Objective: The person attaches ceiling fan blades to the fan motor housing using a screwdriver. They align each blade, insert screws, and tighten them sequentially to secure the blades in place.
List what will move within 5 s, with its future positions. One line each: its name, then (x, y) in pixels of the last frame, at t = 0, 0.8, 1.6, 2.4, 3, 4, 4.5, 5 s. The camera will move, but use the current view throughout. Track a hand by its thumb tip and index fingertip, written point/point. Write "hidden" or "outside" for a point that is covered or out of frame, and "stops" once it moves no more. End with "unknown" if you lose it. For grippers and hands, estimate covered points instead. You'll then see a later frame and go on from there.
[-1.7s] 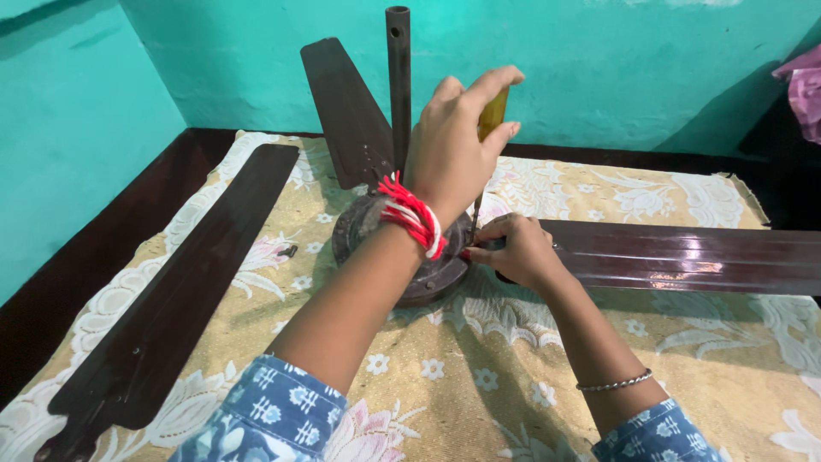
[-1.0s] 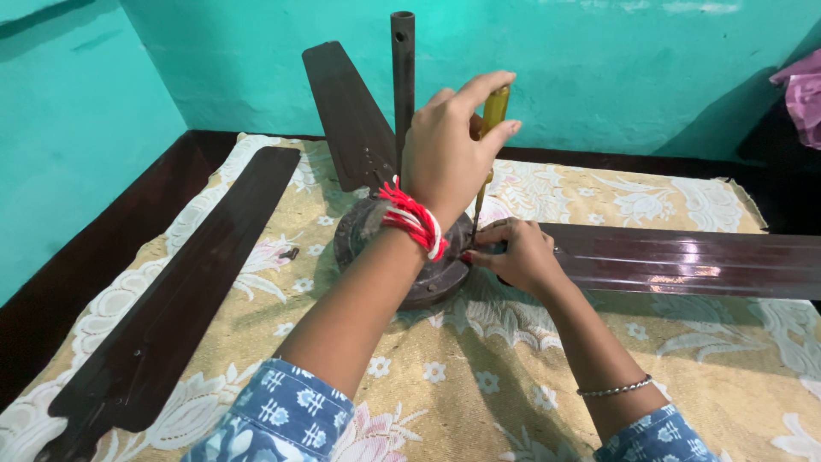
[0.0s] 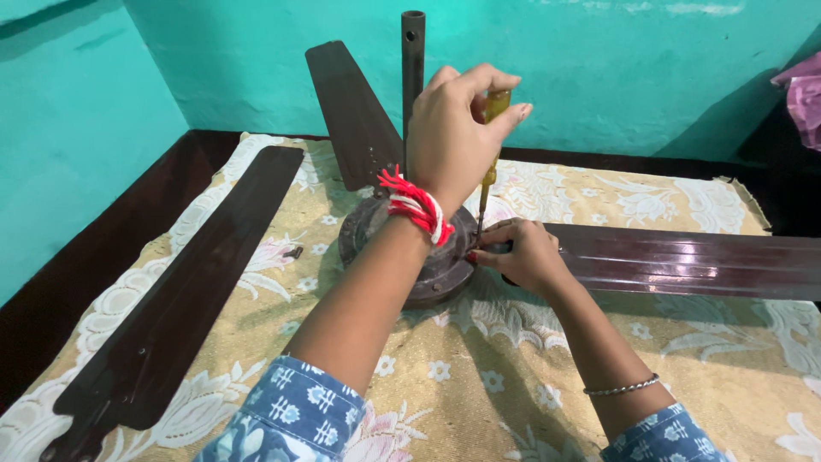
yellow-handled screwdriver: (490, 164) (500, 162) (503, 159) (508, 156) (500, 150) (504, 152) (507, 154) (511, 156)
left hand: (517, 116)/(504, 90) (531, 118)/(524, 82) (540, 111)/(542, 83) (542, 122)/(549, 75) (523, 130)/(525, 73) (538, 115)/(544, 63) (535, 130)/(545, 83) (553, 130)/(541, 93)

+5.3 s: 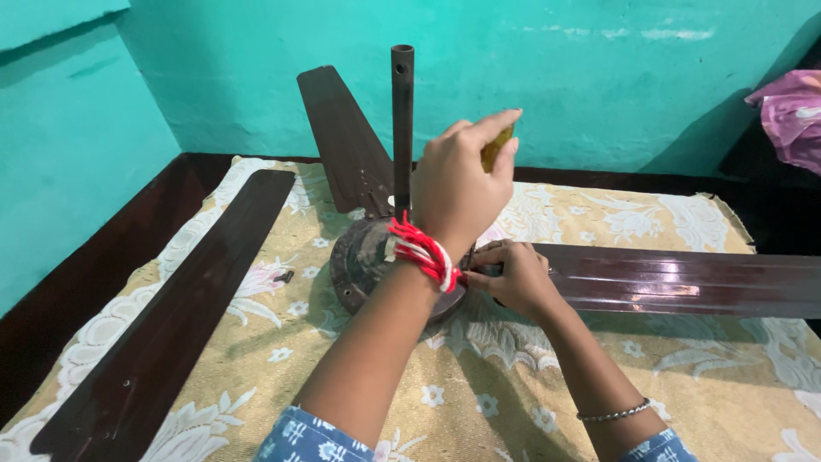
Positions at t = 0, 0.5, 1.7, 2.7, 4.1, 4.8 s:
left hand: (517, 140)/(519, 109) (522, 162)/(516, 122) (523, 157)/(536, 101) (519, 139)/(524, 99) (527, 148)/(515, 121) (515, 142)/(518, 102)
right hand: (466, 281)/(471, 267) (464, 279)/(473, 266) (502, 309)/(482, 248) (499, 310)/(480, 247) (498, 300)/(481, 248) (496, 300)/(479, 248)

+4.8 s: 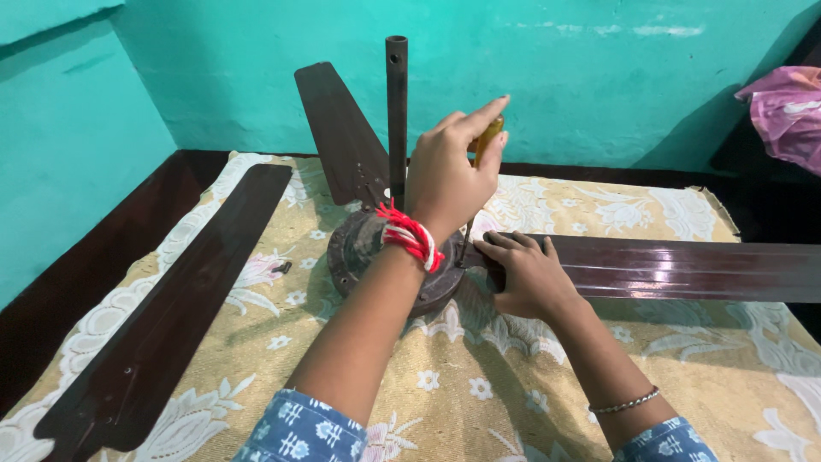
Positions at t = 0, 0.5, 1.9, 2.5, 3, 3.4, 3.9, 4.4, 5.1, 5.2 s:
yellow-handled screwdriver: (480, 177) (480, 179) (481, 175) (463, 186) (473, 185) (468, 179) (472, 168) (451, 156) (446, 168) (453, 169)
left hand: (508, 134)/(509, 96) (506, 141)/(520, 101) (517, 149)/(500, 120) (484, 131)/(482, 111) (499, 135)/(507, 109) (493, 125)/(497, 125) (503, 109)/(492, 164) (466, 104)/(471, 136) (464, 118)/(462, 165) (473, 118)/(465, 165)
right hand: (492, 290)/(476, 239) (497, 292)/(475, 240) (496, 291)/(476, 239) (493, 288)/(476, 239) (494, 292)/(475, 239) (479, 290)/(475, 237) (482, 280)/(480, 265) (473, 276)/(468, 246) (457, 280)/(452, 268) (451, 284)/(448, 274)

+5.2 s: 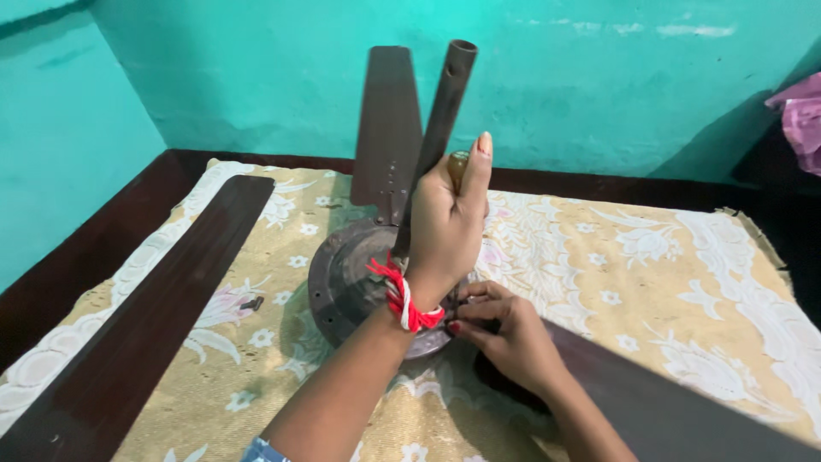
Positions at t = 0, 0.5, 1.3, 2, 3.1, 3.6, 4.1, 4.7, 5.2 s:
yellow-handled screwdriver: (457, 208) (442, 223) (454, 206) (490, 271) (498, 271) (499, 256) (497, 261) (567, 314) (457, 396)
left hand: (484, 147)/(473, 202) (445, 127)/(451, 182) (479, 148)/(478, 169) (471, 346)/(461, 291) (471, 327)/(463, 291) (470, 322)/(463, 288) (471, 326)/(465, 282) (453, 296)/(449, 266) (340, 240)/(333, 225)
right hand: (455, 330)/(452, 317) (465, 321)/(464, 307) (510, 244)/(518, 196) (506, 270)/(508, 253) (510, 267)/(520, 258) (515, 256)/(511, 244) (511, 256)/(506, 248) (602, 337)/(590, 313) (461, 402)/(463, 391)

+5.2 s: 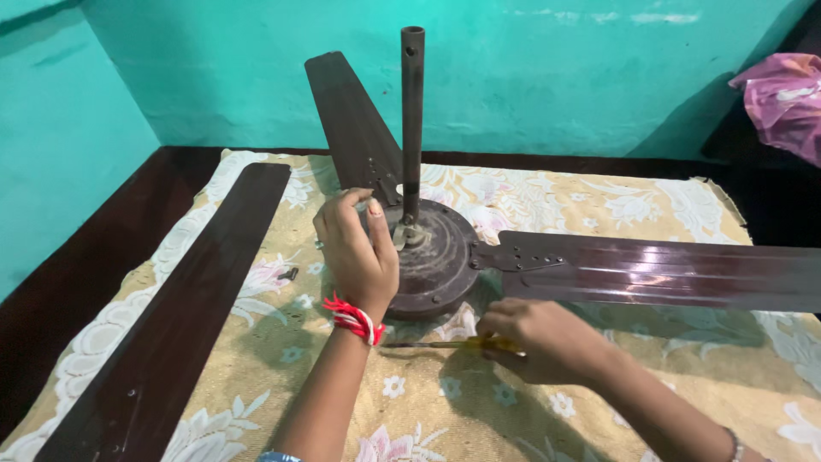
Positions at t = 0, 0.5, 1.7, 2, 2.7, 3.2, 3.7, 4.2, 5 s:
yellow-handled screwdriver: (477, 343) (451, 340) stops
small metal screw: hidden hidden (294, 269) (296, 268) (384, 255) (482, 240) (490, 234) (488, 244) hidden
left hand: (377, 205)/(368, 193) (374, 202)/(355, 186) (286, 277)/(298, 263) (290, 271)/(298, 260) (284, 211)/(295, 195) (476, 228)/(488, 221) (488, 234)/(494, 234) (486, 253)/(488, 241) (403, 230)/(395, 213)
right hand: (481, 349)/(481, 341) (414, 307)/(412, 293) (292, 287)/(287, 266) (301, 284)/(294, 260) (275, 303)/(268, 273) (479, 260)/(476, 246) (505, 265)/(501, 243) (542, 244)/(539, 235) (477, 306)/(475, 247)

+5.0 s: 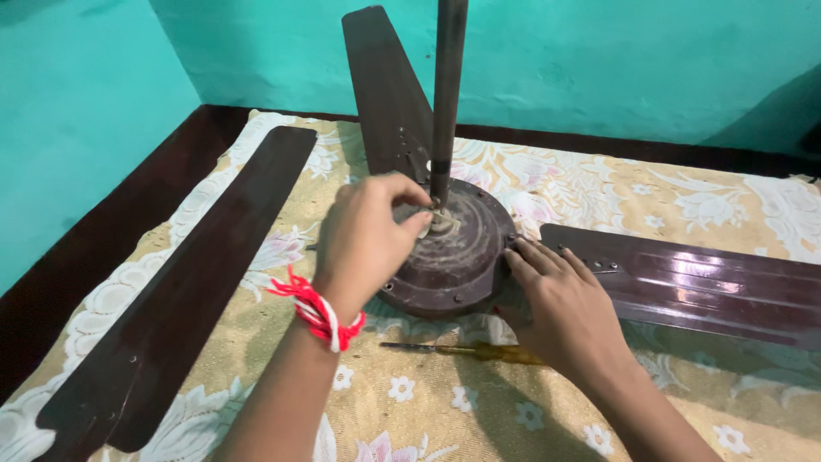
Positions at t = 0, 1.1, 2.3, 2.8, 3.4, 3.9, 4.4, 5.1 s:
brown ceiling fan with downrod and two blades: (439, 244) (443, 240) (453, 238) (452, 236) (457, 234) (454, 232) (446, 241) (434, 229)
left hand: (428, 220)/(421, 200) (457, 242)/(439, 205) (474, 279)/(436, 177) (423, 318)/(415, 203) (388, 263)/(405, 207) (392, 265)/(400, 205) (330, 273)/(339, 255) (310, 260)/(315, 249)
right hand: (506, 312)/(509, 246) (547, 250)/(549, 238) (539, 259)/(526, 254) (532, 258)/(522, 252) (535, 251)/(535, 230) (521, 253)/(531, 225) (394, 274)/(385, 255) (365, 273)/(365, 267)

